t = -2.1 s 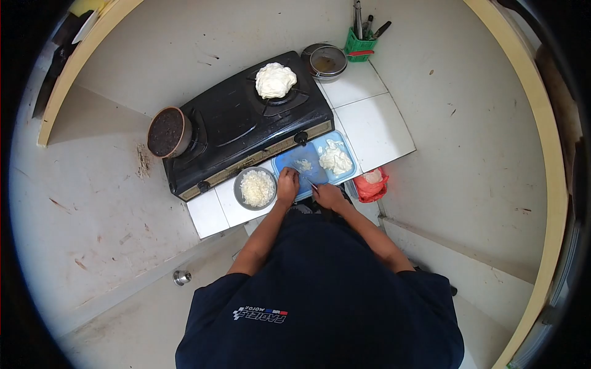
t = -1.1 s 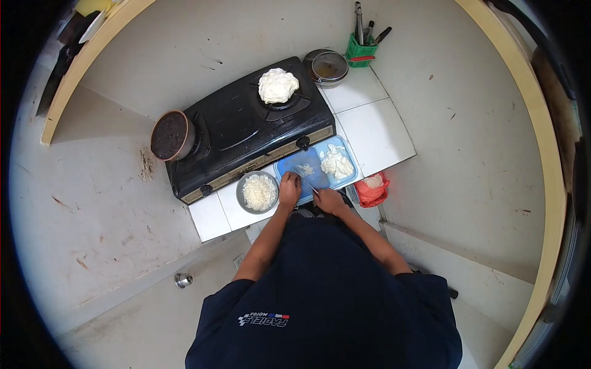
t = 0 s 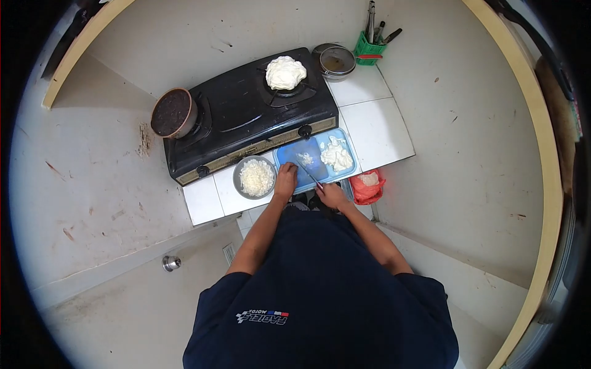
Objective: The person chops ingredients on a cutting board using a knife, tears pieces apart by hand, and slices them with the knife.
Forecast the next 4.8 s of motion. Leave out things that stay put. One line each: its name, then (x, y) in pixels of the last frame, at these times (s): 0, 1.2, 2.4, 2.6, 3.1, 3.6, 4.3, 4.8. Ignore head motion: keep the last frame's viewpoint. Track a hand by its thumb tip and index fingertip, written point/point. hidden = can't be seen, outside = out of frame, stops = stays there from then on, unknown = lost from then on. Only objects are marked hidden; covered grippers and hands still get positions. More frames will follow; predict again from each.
small knife with dark red handle: (313, 179) (313, 179) (312, 181) (310, 179) (311, 179) (312, 181) (314, 162) (328, 166)
left hand: (295, 172)/(297, 168) (296, 168)/(297, 165) (294, 169)/(296, 167) (294, 169)/(295, 167) (294, 170)/(295, 168) (296, 170)/(295, 167) (282, 176)/(282, 167) (302, 175)/(312, 150)
right hand: (316, 189)/(322, 191) (315, 189)/(322, 192) (315, 192)/(322, 193) (311, 189)/(317, 190) (314, 188)/(320, 192) (315, 191)/(322, 192) (316, 169)/(326, 169) (331, 176)/(338, 173)

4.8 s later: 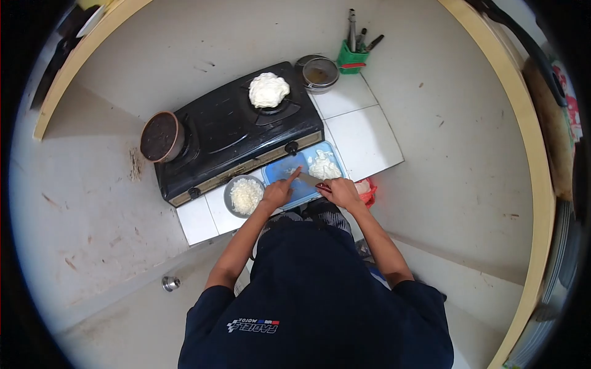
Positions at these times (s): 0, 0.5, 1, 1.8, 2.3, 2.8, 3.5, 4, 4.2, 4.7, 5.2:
small knife with dark red handle: (316, 182) (337, 193) (353, 203) (351, 200) (340, 191) (321, 185) (309, 175) (302, 167) (301, 161) stops
white cabbage leaf piece: hidden hidden hidden (326, 156) (320, 153) (289, 174) (284, 175) (288, 176) (290, 175) (293, 173) (296, 178)
left hand: (291, 192)/(299, 167) (304, 169)/(308, 161) (307, 164)/(308, 157) (326, 153)/(321, 151) (312, 149)/(311, 147) (285, 171)/(282, 170) (276, 175)/(273, 168) (282, 174)/(279, 169) (288, 173)/(285, 168) (283, 172)/(284, 168) (291, 176)/(293, 174)
right hand: (320, 191)/(326, 187) (339, 206)/(344, 208) (350, 212)/(353, 216) (348, 205)/(352, 212) (338, 197)/(344, 203) (320, 191)/(327, 195) (314, 192)/(318, 183) (304, 175)/(307, 170) (294, 176)/(294, 167) (298, 172)/(299, 162) (301, 178)/(298, 167)

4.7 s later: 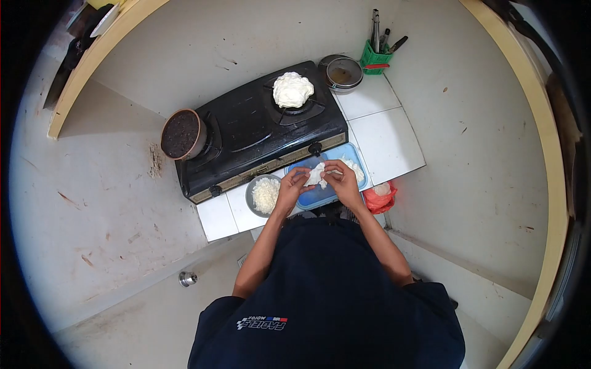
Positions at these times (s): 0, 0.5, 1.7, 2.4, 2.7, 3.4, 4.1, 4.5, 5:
small knife with dark red handle: (325, 163) (324, 163) (324, 165) (324, 166) (325, 166) (325, 167) (339, 181) (337, 179) (333, 180)
white cabbage leaf piece: (317, 175) (320, 180) (311, 181) (320, 183) (321, 182) (322, 184) (335, 185) (331, 186) (326, 181)
left hand: (307, 174)/(309, 170) (316, 179)/(317, 176) (308, 179)/(310, 175) (317, 181)/(318, 179) (319, 181)/(319, 179) (317, 181)/(320, 180) (330, 178)/(331, 177) (327, 181)/(328, 180) (320, 177)/(322, 177)
right hand: (322, 174)/(324, 165) (325, 181)/(323, 169) (327, 180)/(326, 170) (326, 186)/(320, 177) (323, 184)/(321, 175) (328, 186)/(328, 179) (354, 192)/(356, 188) (349, 177)/(352, 173) (341, 178)/(343, 173)

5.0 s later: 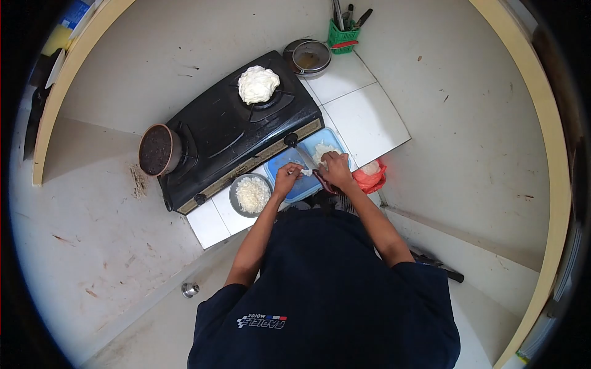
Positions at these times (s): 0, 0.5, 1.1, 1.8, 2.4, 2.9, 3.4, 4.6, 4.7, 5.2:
small knife with dark red handle: (314, 169) (307, 157) (307, 159) (302, 155) (303, 155) (301, 153) (300, 161) (327, 181) (321, 180) (308, 185)
white cabbage leaf piece: (307, 172) (307, 165) (305, 165) (303, 170) (302, 168) (300, 167) (294, 174) (288, 181) stops
left hand: (300, 168)/(303, 168) (297, 162)/(301, 161) (297, 163)/(300, 162) (300, 170)/(301, 171) (296, 163)/(300, 165) (298, 171)/(298, 164) (294, 180)/(292, 170) (288, 185)/(288, 184) stops
right hand: (322, 166)/(323, 161) (312, 166)/(311, 159) (310, 166)/(308, 160) (308, 169)/(305, 161) (308, 171)/(304, 147) (310, 167)/(307, 150) (300, 181)/(298, 171) (332, 189)/(331, 174) (330, 193)/(328, 179) (316, 192)/(319, 186)

